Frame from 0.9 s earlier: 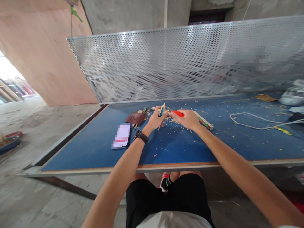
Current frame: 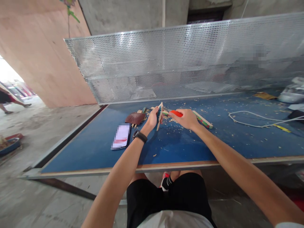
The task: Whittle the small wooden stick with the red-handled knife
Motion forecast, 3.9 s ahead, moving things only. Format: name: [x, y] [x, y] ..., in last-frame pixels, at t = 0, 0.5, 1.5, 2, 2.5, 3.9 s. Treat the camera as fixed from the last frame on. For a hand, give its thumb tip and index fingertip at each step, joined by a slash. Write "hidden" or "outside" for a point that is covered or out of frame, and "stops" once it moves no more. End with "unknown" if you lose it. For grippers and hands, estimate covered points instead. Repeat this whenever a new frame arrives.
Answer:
left hand: [160, 107]/[162, 112] [159, 107]/[161, 110] [163, 107]/[161, 113] [163, 108]/[160, 112] [163, 108]/[161, 113] [171, 111]/[165, 113]

